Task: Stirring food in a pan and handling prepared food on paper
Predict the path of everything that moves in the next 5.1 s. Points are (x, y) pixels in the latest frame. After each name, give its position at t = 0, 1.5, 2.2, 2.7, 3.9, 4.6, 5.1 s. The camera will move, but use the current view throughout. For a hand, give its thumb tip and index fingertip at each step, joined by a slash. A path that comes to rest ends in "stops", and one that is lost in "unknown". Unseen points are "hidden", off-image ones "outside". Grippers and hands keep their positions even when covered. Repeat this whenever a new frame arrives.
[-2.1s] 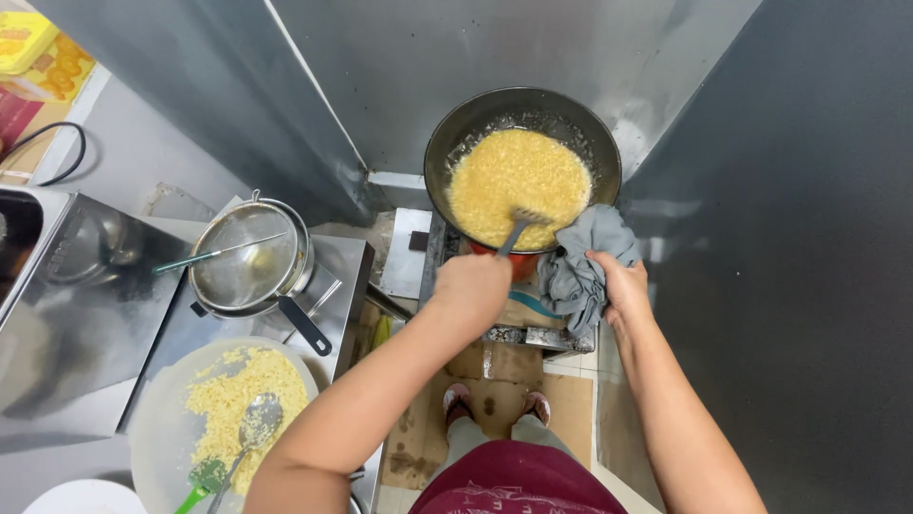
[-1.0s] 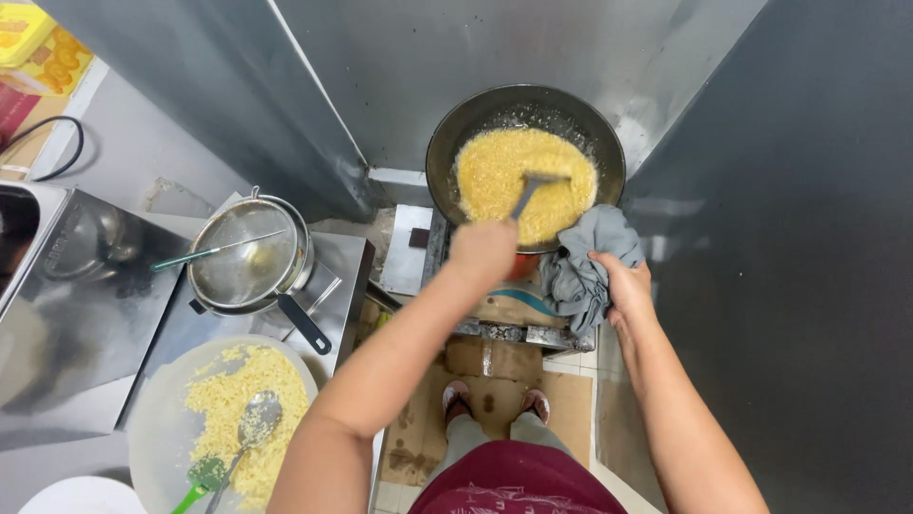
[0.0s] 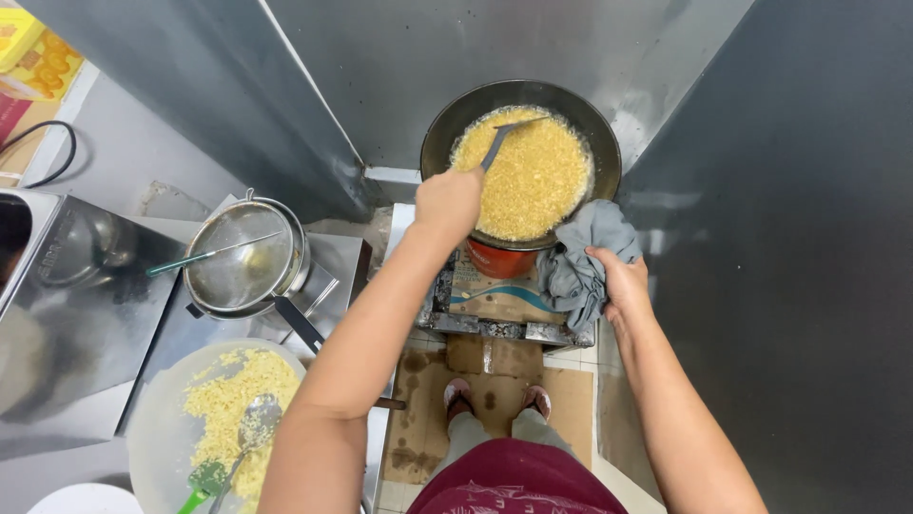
gray slotted spatula: (494, 148) (477, 217) (519, 211) (518, 205) (488, 219) (514, 194) (509, 183)
left hand: (470, 191)/(478, 192) (459, 259)/(459, 260) (483, 257)/(485, 264) (489, 250)/(490, 250) (487, 271)/(487, 278) (495, 247)/(495, 242) (491, 233)/(489, 231)

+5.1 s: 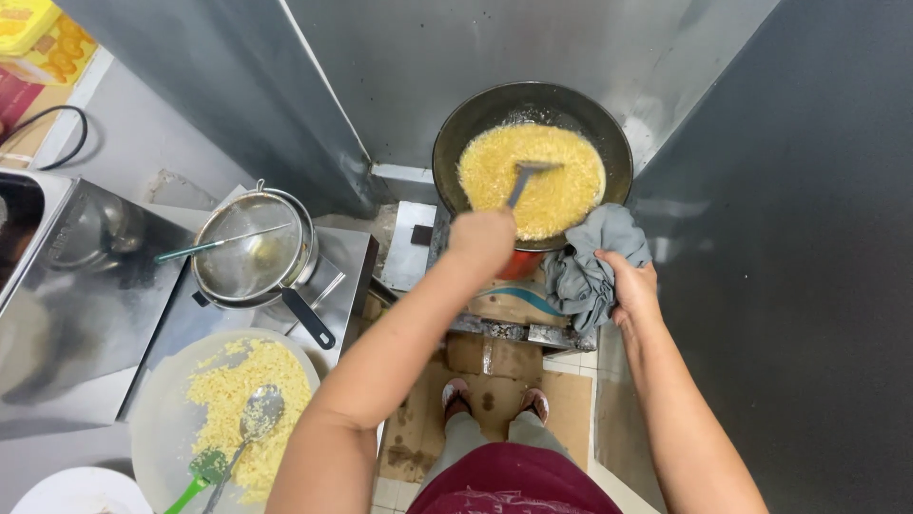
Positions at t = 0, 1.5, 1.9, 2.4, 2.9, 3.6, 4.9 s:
gray slotted spatula: (518, 187) (495, 217) (452, 222) (493, 206) (504, 200) (497, 232) (484, 204)
left hand: (499, 236)/(497, 234) (460, 255)/(466, 249) (409, 247)/(406, 255) (457, 239)/(467, 231) (477, 246)/(480, 247) (481, 284)/(481, 286) (474, 253)/(473, 258)

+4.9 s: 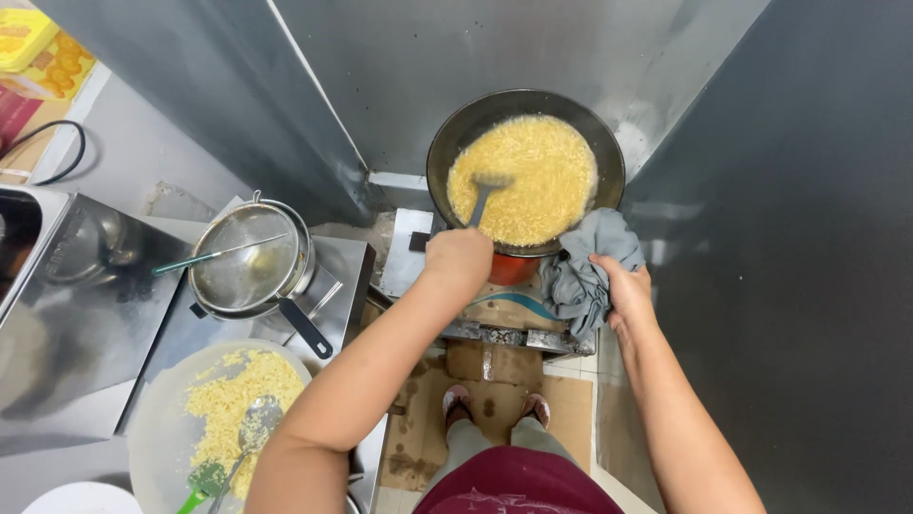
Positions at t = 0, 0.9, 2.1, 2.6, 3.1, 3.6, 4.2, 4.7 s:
gray slotted spatula: (479, 206) (506, 197) (467, 187) (443, 177) (478, 223) (485, 221) (483, 214) (484, 213)
left hand: (469, 255)/(469, 260) (488, 247)/(488, 249) (423, 224)/(437, 212) (422, 206)/(424, 198) (440, 236)/(449, 231) (439, 262)/(454, 244) (473, 263)/(471, 254) (476, 259)/(472, 263)

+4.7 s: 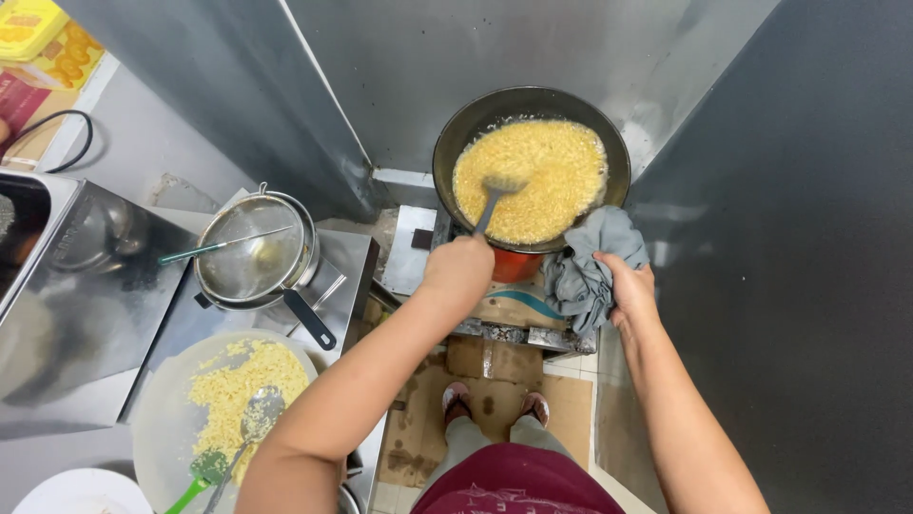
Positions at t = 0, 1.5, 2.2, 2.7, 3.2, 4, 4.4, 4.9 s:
gray slotted spatula: (488, 210) (484, 209) (477, 240) (526, 198) (523, 187) (459, 219) (491, 217) (515, 183)
left hand: (479, 255)/(475, 259) (482, 265)/(480, 269) (430, 263)/(425, 274) (497, 236)/(499, 238) (500, 228)/(503, 222) (409, 241)/(406, 253) (454, 250)/(454, 256) (493, 226)/(494, 230)

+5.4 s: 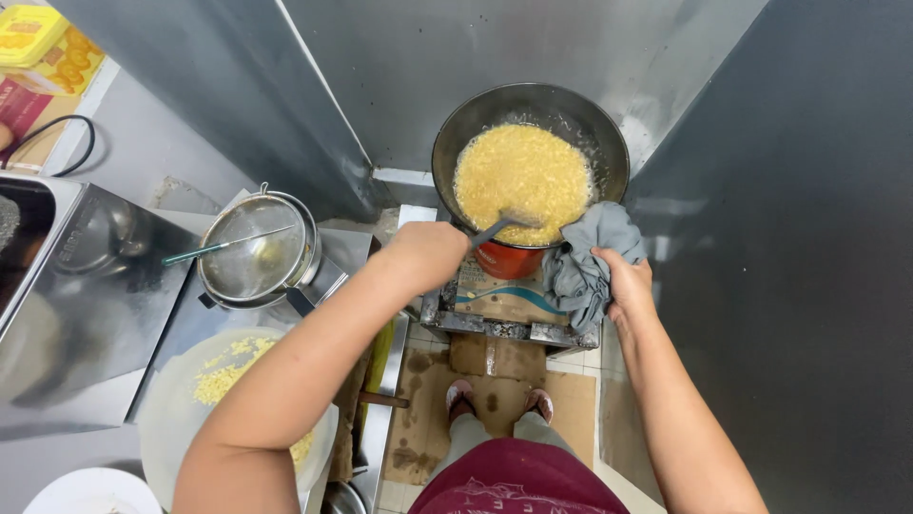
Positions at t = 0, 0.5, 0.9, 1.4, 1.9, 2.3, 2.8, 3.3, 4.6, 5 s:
gray slotted spatula: (489, 231) (475, 229) (486, 221) (495, 227) (496, 232) (483, 205) (483, 207) (484, 206) (526, 201) (520, 221)
left hand: (446, 252)/(443, 264) (429, 249)/(431, 260) (470, 267)/(468, 271) (480, 277)/(480, 278) (487, 284)/(483, 290) (478, 259)/(475, 262) (482, 266)/(479, 261) (487, 257)/(480, 253) (503, 247)/(503, 248) (503, 264)/(501, 270)

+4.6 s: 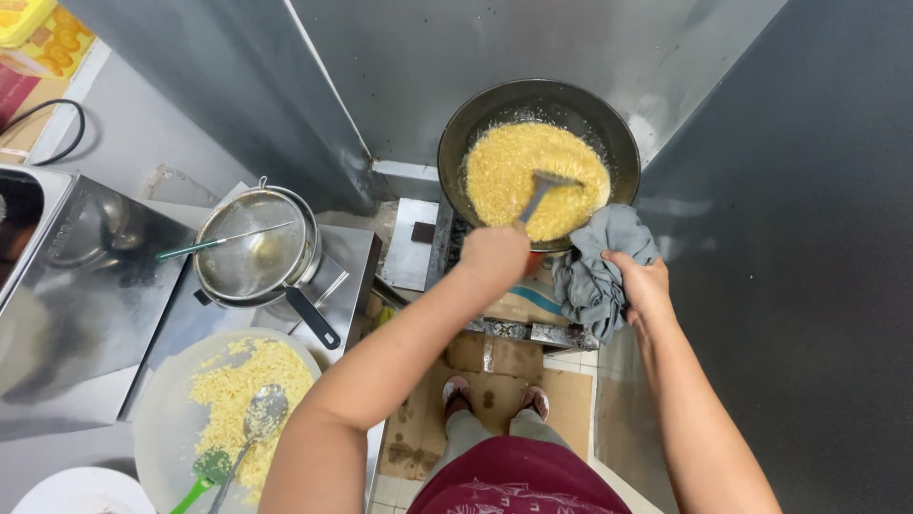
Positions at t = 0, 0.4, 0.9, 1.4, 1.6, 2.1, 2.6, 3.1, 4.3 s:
gray slotted spatula: (534, 201) (527, 221) (533, 213) (469, 232) (488, 215) (488, 146) (537, 148) (514, 209) (525, 175)
left hand: (510, 248)/(508, 249) (509, 265)/(506, 272) (512, 259)/(507, 267) (427, 241)/(422, 253) (448, 234)/(444, 245) (472, 181)/(473, 179) (518, 178)/(519, 172) (480, 227)/(476, 223) (500, 210)/(503, 211)

